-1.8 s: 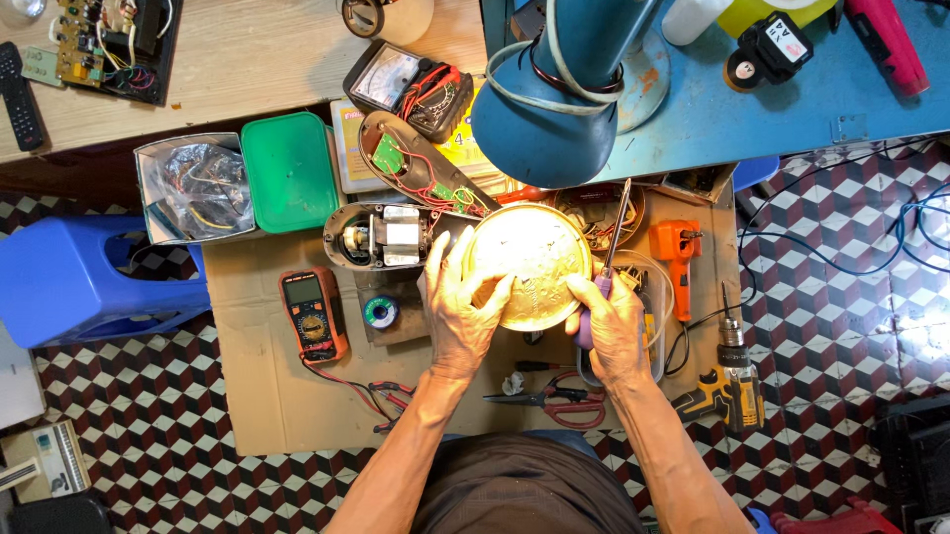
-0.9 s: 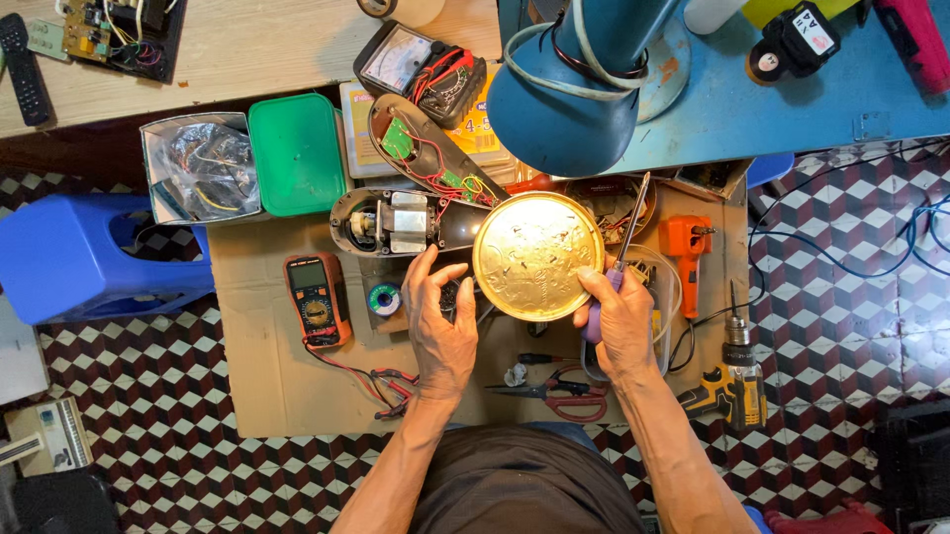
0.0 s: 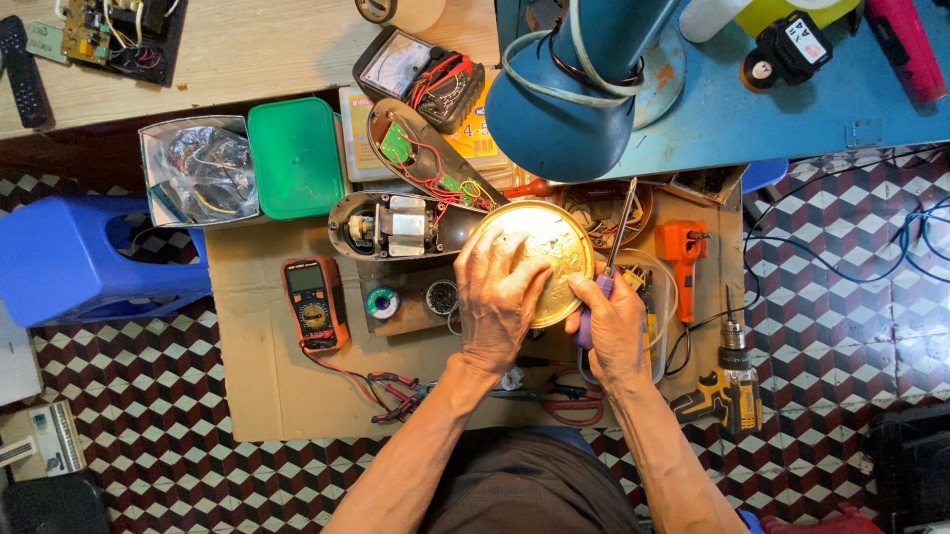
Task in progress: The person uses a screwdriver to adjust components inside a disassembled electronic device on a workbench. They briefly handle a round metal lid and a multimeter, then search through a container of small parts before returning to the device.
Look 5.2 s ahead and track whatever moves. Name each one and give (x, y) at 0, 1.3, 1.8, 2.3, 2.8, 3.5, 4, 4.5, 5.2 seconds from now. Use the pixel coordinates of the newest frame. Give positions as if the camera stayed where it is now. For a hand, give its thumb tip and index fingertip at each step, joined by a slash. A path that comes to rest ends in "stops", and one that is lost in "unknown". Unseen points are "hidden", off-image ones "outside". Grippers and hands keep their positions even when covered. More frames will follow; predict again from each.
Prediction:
round gold metal lid: (531, 263) (526, 266) (524, 270) (528, 267) (528, 268) (674, 192) (760, 134) (778, 113) (784, 100)
purple-handled screwdriver: (607, 277) (605, 277) (605, 278) (607, 280) (608, 280) (752, 236) (804, 196) (826, 177) (839, 184)
left hand: (546, 274)/(540, 258) (488, 290)/(482, 264) (441, 273)/(436, 249) (435, 276)/(442, 267) (467, 292)/(471, 277) (593, 212)/(586, 196) (682, 229)/(667, 204) (589, 316)/(579, 293) (385, 241)/(370, 220)
right hand: (576, 276)/(570, 264) (573, 279)/(566, 267) (574, 282)/(567, 268) (579, 280)/(573, 269) (578, 282)/(573, 274) (719, 224)/(716, 232) (791, 169)/(793, 172) (803, 147)/(805, 153) (836, 136)/(815, 144)

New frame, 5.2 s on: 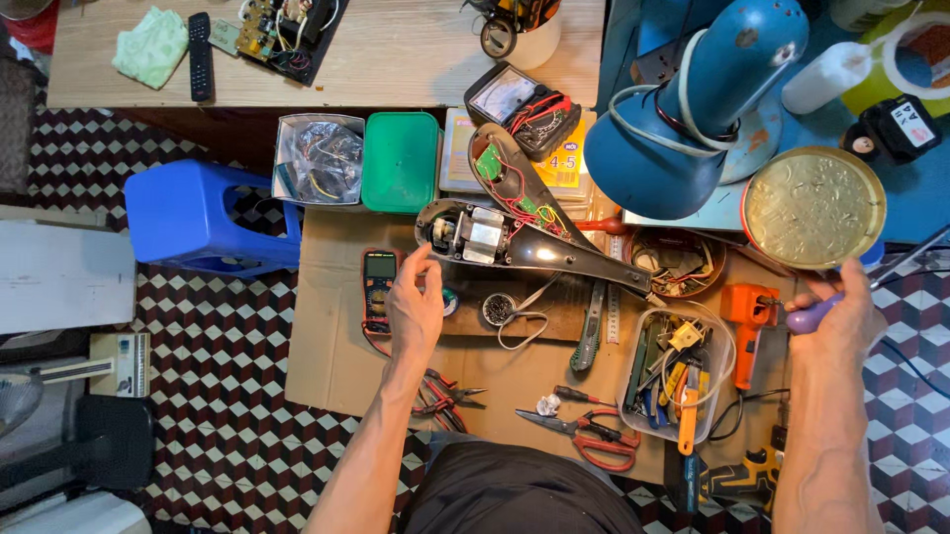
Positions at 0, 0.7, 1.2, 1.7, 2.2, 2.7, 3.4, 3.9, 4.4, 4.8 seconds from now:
purple-handled screwdriver: (853, 294) (764, 399) (624, 408) (568, 415) (578, 418) (555, 440) (539, 474) (516, 455) (529, 485) (523, 486)
orange digital multimeter: (382, 289) (382, 289) (382, 289) (382, 289) (382, 289) (382, 289) (381, 284) (344, 321) stops
left hand: (435, 265)/(428, 246) (438, 267)/(423, 237) (455, 289)/(448, 253) (463, 307)/(449, 262) (469, 311)/(455, 263) (417, 348)/(420, 349) (396, 325)/(350, 289) (369, 361)/(325, 328) (408, 349)/(408, 343) (405, 347)/(402, 342)
right hand: (854, 250)/(837, 253) (752, 363)/(756, 353) (602, 401)/(602, 393) (552, 423)/(556, 410) (556, 420)/(560, 407) (540, 449)/(550, 438) (521, 482)/(531, 479) (500, 463)/(513, 457) (512, 491)/(521, 482) (505, 494)/(514, 484)

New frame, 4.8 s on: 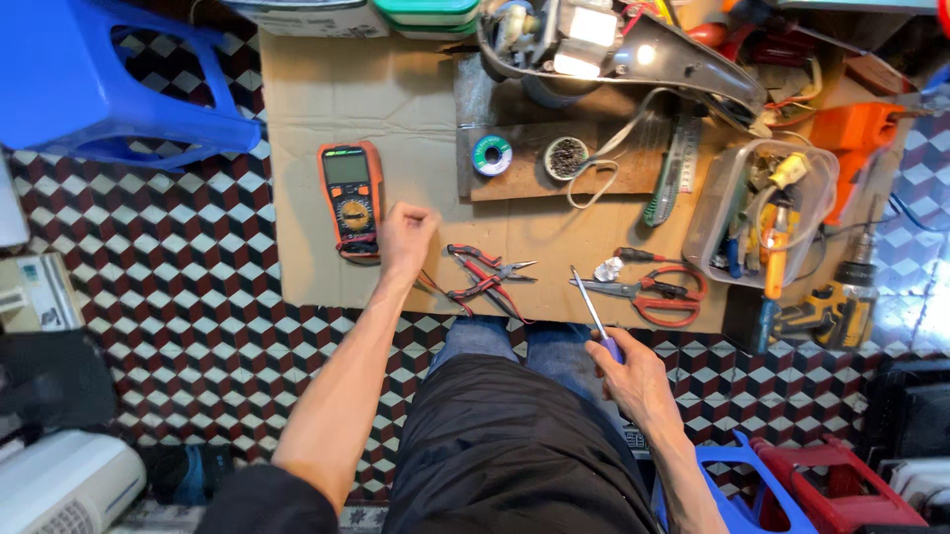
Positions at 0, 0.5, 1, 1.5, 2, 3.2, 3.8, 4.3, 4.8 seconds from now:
purple-handled screwdriver: (606, 338) (608, 342) (606, 335) (658, 264) (749, 180) outside (885, 259) (814, 308) (785, 320)
left hand: (439, 213)/(433, 209) (517, 240)/(533, 243) (527, 215)/(540, 227) (584, 217)/(582, 235) (674, 148)/(667, 181) (914, 21)/(883, 45) (727, 203)/(719, 207) (761, 157)/(725, 179) (696, 252)/(671, 244)
right hand: (590, 348)/(591, 339) (591, 350)/(590, 340) (593, 343)/(591, 334) (615, 256)/(613, 239) (696, 172)/(688, 170) outside (848, 244)/(820, 268) (785, 294)/(769, 317) (759, 301)/(744, 312)

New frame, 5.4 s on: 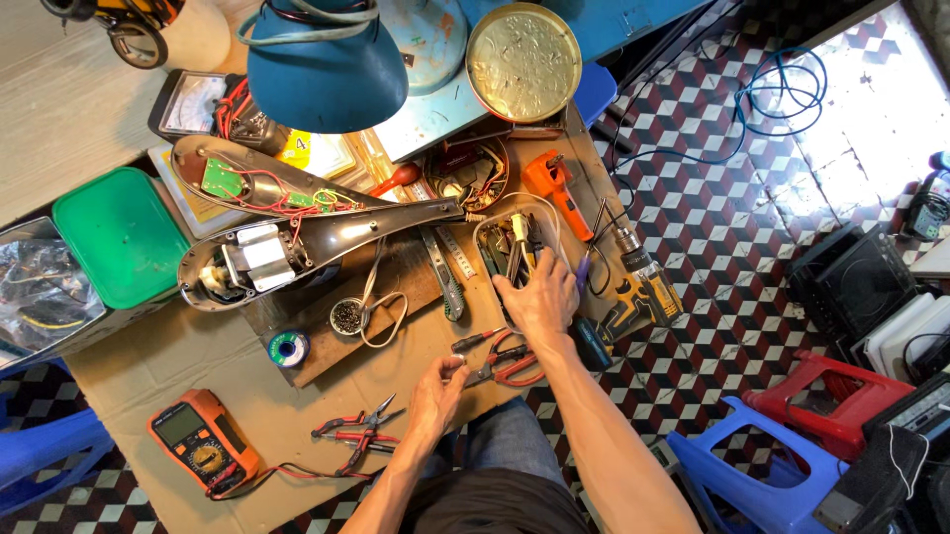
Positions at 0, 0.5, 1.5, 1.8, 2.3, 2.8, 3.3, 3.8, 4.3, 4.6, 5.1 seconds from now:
clear plastic parts container: (520, 267) (520, 267) (520, 267) (520, 267) (520, 268) (513, 278) (505, 278) stops
bunch of hand tools with yellow and blue handles: (520, 260) (520, 260) (520, 260) (511, 251) (556, 279) (603, 279) (612, 257) (590, 269) (584, 267) (573, 251) (573, 251)
green tool and orange-handled pliers bunch: hidden hidden hidden hidden hidden (511, 281) (511, 281) (509, 282) (507, 283) (494, 289) (483, 295)
power cord with yellow plug: (520, 227) (520, 227) (520, 227) (520, 227) (534, 215) (594, 216) (603, 183) (595, 222) (590, 220) (604, 223) (607, 226)
left hand: (467, 362)/(458, 356) (468, 331)/(457, 324) (297, 142)/(258, 94) (435, 336)/(422, 312) (504, 286)/(482, 276) (484, 302)/(464, 267) (509, 299)/(482, 270) (533, 272)/(470, 250) (511, 280)/(468, 259) (503, 308)/(476, 293) (487, 324)/(465, 301)
right hand: (496, 278)/(549, 248) (498, 280)/(527, 237) (501, 273)/(521, 226) (500, 278)/(523, 222) (541, 273)/(549, 244) (587, 273)/(583, 249) (599, 244)/(590, 212) (567, 264)/(559, 243) (577, 282)/(584, 235) (560, 234)/(558, 231) (545, 209)/(554, 209)

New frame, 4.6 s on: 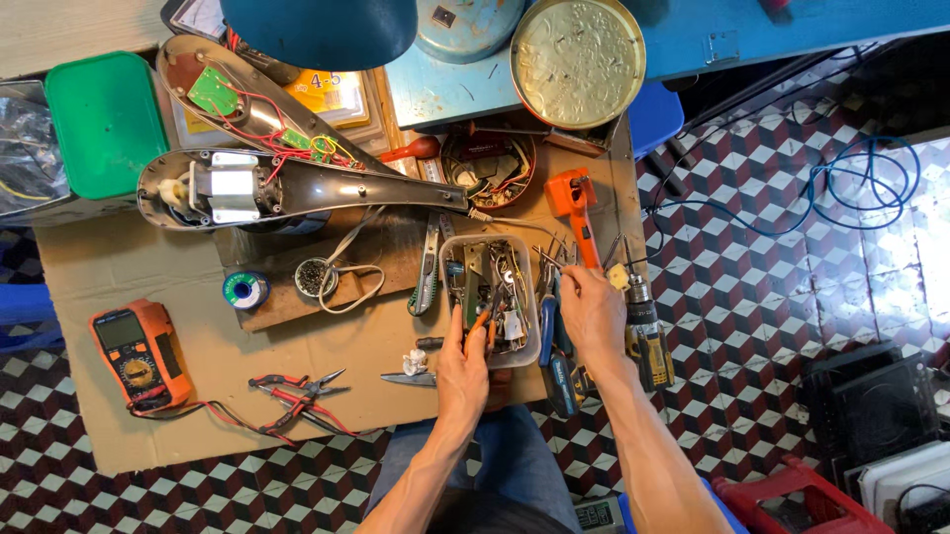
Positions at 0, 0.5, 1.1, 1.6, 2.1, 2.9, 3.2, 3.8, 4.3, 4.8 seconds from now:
green tool and orange-handled pliers bunch: (477, 309) (461, 313) (449, 314) (532, 313) (516, 325) (558, 275) stops
brownish metal plate: (478, 261) (478, 261) (478, 261) (478, 261) (478, 261) (478, 261) (470, 259) (546, 257) (543, 234) (543, 234)
metal tweezers: hidden hidden hidden hidden hidden (571, 322) (548, 313) (545, 312) (541, 312) (535, 273)
left hand: (478, 331)/(458, 305) (454, 344)/(442, 312) (443, 349)/(430, 317) (524, 347)/(511, 318) (507, 363)/(496, 336) (482, 333)/(466, 302) (494, 282)/(465, 243) (557, 282)/(549, 255) (486, 306)/(479, 261) (488, 317)/(493, 281)
right hand: (563, 273)/(564, 268) (559, 240)/(570, 242) (528, 237)/(542, 244) (545, 248)/(549, 242) (528, 238)/(539, 238) (565, 327)/(552, 311) (548, 324)/(542, 316) (539, 376)/(536, 351) (535, 322)/(528, 310) (527, 276)/(528, 267)

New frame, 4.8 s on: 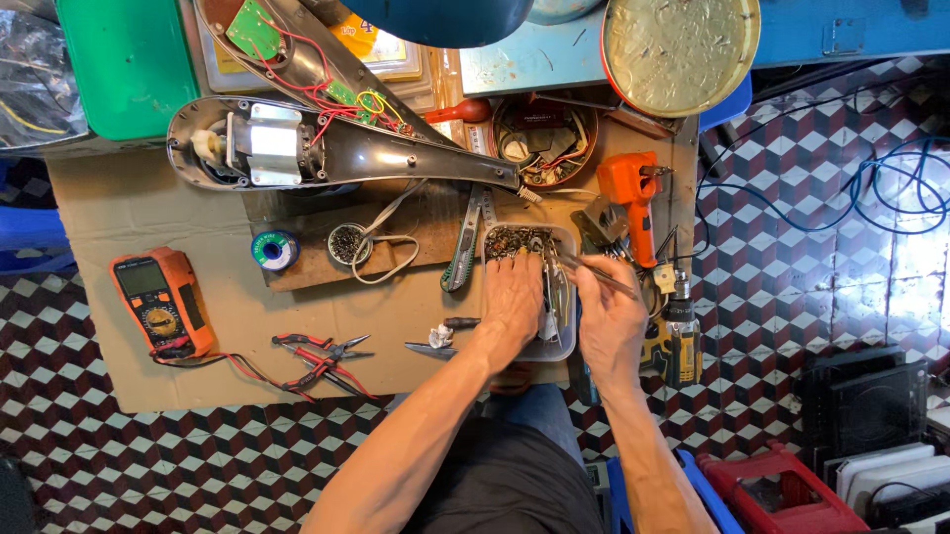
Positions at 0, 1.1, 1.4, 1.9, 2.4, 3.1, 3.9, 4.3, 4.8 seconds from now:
metal tweezers: (591, 270) (562, 297) (571, 278) (559, 293) (589, 288) (559, 325) (560, 299) (553, 321) (579, 265)
left hand: (524, 299)/(534, 264) (508, 332)/(504, 311) (489, 297)/(471, 283) (517, 314)/(511, 277) (520, 299)/(524, 266) (527, 295)/(536, 254) (520, 291)/(514, 283) (529, 278)/(530, 261) (516, 293)/(526, 260)
right hand: (582, 273)/(583, 262) (547, 295)/(547, 286) (560, 282)/(561, 274) (549, 291)/(551, 281) (579, 289)/(582, 280) (546, 319)/(547, 308) (555, 296)/(551, 284) (552, 312)/(545, 298) (578, 270)/(587, 267)

